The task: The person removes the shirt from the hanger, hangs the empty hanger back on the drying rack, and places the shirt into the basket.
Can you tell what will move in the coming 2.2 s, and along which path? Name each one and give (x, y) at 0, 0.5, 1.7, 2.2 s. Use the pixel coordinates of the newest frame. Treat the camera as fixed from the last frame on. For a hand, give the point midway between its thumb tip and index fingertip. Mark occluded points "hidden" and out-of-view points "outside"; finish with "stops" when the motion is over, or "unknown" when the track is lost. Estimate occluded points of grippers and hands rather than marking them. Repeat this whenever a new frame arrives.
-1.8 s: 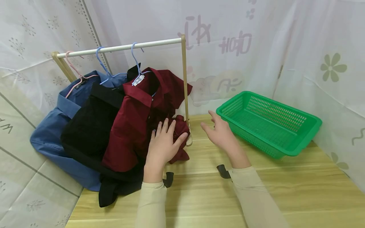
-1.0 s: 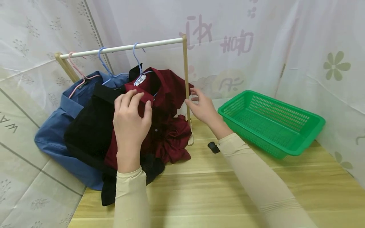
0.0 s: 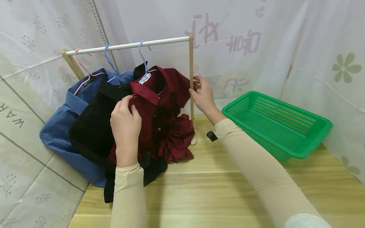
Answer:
light blue hanger: (148, 80) (148, 81) (140, 79) (137, 77)
left hand: (138, 100) (135, 99) (120, 95) (109, 94)

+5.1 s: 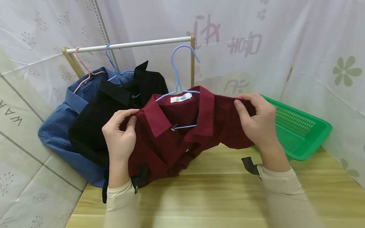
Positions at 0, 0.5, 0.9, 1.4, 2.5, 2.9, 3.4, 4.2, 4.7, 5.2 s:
dark red shirt: (180, 136) (186, 142) (190, 147) (192, 150) stops
light blue hanger: (181, 109) (189, 119) (193, 127) (194, 131) (195, 132) (196, 133) stops
left hand: (142, 112) (152, 120) (159, 126) (161, 130) (163, 132) (164, 133) stops
right hand: (243, 100) (248, 114) (251, 123) (249, 126) (244, 127) (240, 126) (234, 126) (231, 128) (236, 130) (233, 128)

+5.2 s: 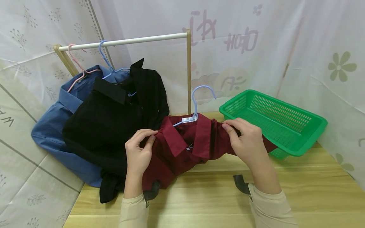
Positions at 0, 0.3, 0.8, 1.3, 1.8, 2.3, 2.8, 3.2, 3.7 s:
light blue hanger: (195, 132) (196, 131) (198, 130) (200, 129) (203, 131) (205, 132) (207, 131) stops
left hand: (162, 134) (160, 134) (154, 133) (150, 133) (147, 135) (149, 139) (143, 131) (154, 132) (149, 134)
right hand: (230, 126) (232, 125) (234, 124) (235, 126) (238, 127) (241, 127) stops

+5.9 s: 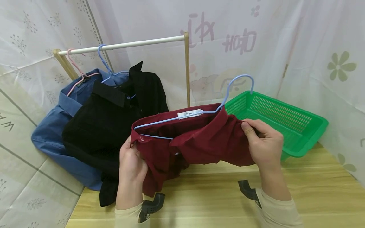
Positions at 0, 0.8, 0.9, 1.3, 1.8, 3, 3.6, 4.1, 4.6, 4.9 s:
dark red shirt: (188, 144) (192, 145) (193, 144) (193, 144) (192, 146) (192, 151) (192, 157) stops
light blue hanger: (212, 128) (216, 129) (216, 129) (216, 129) (215, 129) (202, 128) (192, 139) (186, 143) (188, 145) (189, 144)
left hand: (145, 136) (141, 131) (141, 131) (141, 133) (144, 135) (144, 136) (172, 137) (172, 140) stops
right hand: (249, 122) (254, 122) (254, 123) (253, 123) (250, 124) (238, 124) (227, 130) (220, 129) (215, 138) (216, 138)

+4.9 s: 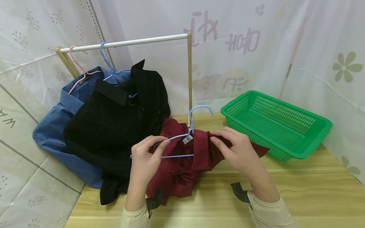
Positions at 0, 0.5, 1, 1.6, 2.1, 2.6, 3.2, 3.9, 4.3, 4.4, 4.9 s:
light blue hanger: (190, 144) (187, 144) (180, 142) (173, 142) (169, 142) (166, 141) (163, 141) (157, 140) (154, 140) (152, 139) (141, 137)
left hand: (174, 141) (171, 141) (164, 140) (157, 139) (154, 139) (151, 139) (147, 139) unknown
right hand: (218, 138) (220, 138) (223, 138) (226, 137) (228, 136) (230, 135) (232, 135) (234, 136) (236, 135) (237, 135) (242, 134)

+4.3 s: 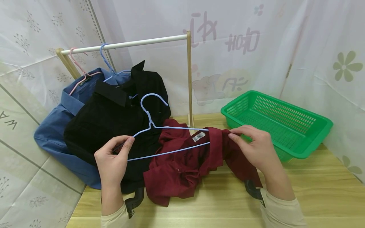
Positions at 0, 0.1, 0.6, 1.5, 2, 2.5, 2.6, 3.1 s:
dark red shirt: (196, 160) (196, 160) (196, 159) (196, 163) (194, 169) stops
light blue hanger: (154, 140) (153, 139) (141, 137) (130, 124) (135, 117) (140, 100) (141, 97) hidden
left hand: (138, 138) (136, 138) (123, 137) (113, 133) (116, 124) (122, 105) (124, 102) unknown
right hand: (237, 135) (237, 135) (242, 134) (232, 136) (219, 128) (202, 101) (201, 97) unknown

